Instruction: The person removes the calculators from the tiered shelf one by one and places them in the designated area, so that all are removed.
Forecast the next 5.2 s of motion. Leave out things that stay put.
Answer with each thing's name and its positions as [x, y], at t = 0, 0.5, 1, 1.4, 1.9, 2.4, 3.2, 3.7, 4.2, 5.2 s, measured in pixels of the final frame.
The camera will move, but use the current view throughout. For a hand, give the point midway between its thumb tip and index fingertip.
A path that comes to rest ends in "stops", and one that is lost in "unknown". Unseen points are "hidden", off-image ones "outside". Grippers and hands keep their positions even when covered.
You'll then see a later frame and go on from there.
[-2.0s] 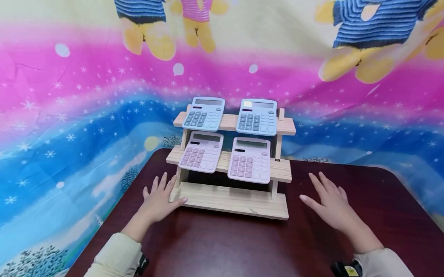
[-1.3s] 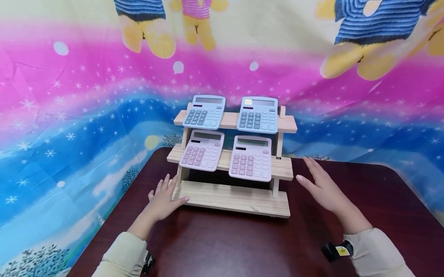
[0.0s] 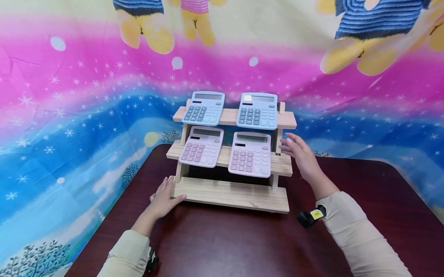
light blue calculator: [257, 110] [257, 110] [257, 110] [257, 110] [257, 110] [258, 111] [257, 110] [259, 112] [267, 110] [298, 124]
right hand: [289, 135] [288, 127] [286, 124] [284, 122] [281, 122] [278, 121] [275, 121] [278, 121] [287, 121] [322, 139]

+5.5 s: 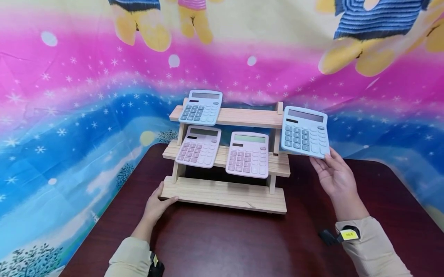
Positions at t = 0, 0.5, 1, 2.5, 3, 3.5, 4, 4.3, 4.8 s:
light blue calculator: [305, 132] [315, 141] [319, 152] [314, 177] [311, 180] [312, 181] [311, 183] stops
right hand: [328, 148] [339, 159] [343, 170] [336, 189] [334, 191] [335, 193] [335, 199] [335, 201] [336, 205]

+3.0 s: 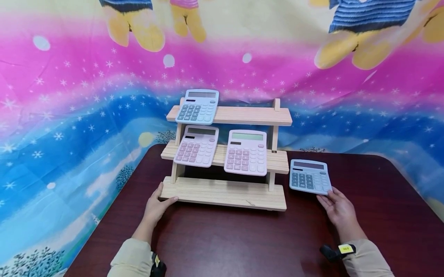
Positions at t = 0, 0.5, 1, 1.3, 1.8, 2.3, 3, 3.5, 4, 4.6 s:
right hand: [333, 186] [335, 189] [334, 194] [335, 197] [336, 200] [340, 201] [331, 188] [327, 178] [313, 165] [284, 149]

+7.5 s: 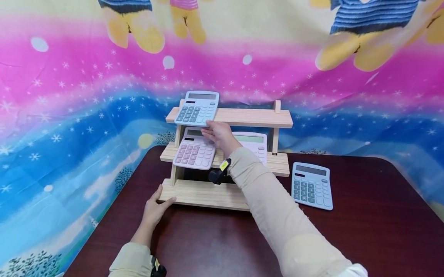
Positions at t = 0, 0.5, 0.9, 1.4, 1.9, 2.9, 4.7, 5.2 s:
light blue calculator: [197, 109] [199, 110] [201, 112] [208, 113] [221, 113] [260, 129] [342, 174] [351, 184]
right hand: [208, 122] [209, 123] [213, 125] [223, 129] [239, 131] [280, 148] [366, 195] [377, 204]

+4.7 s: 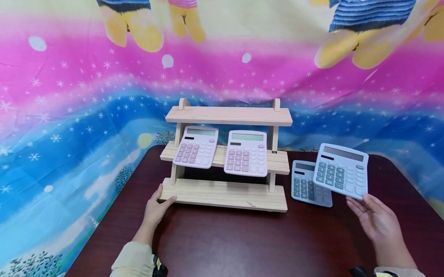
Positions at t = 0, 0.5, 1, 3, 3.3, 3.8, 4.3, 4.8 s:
light blue calculator: [341, 171] [351, 181] [358, 191] [363, 198] stops
right hand: [366, 192] [376, 201] [386, 209] [401, 219] [376, 206] [343, 195] [317, 186] [293, 181]

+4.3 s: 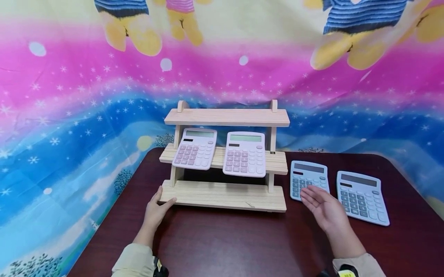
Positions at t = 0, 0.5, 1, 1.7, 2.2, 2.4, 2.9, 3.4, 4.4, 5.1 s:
pink calculator: [244, 154] [244, 154] [244, 154] [244, 154] [244, 153] [244, 153] [245, 152] [251, 155] [282, 168] [307, 192]
right hand: [315, 185] [292, 181] [279, 172] [272, 164] [264, 166] [263, 165] [265, 163] [273, 166] [308, 184] [336, 209]

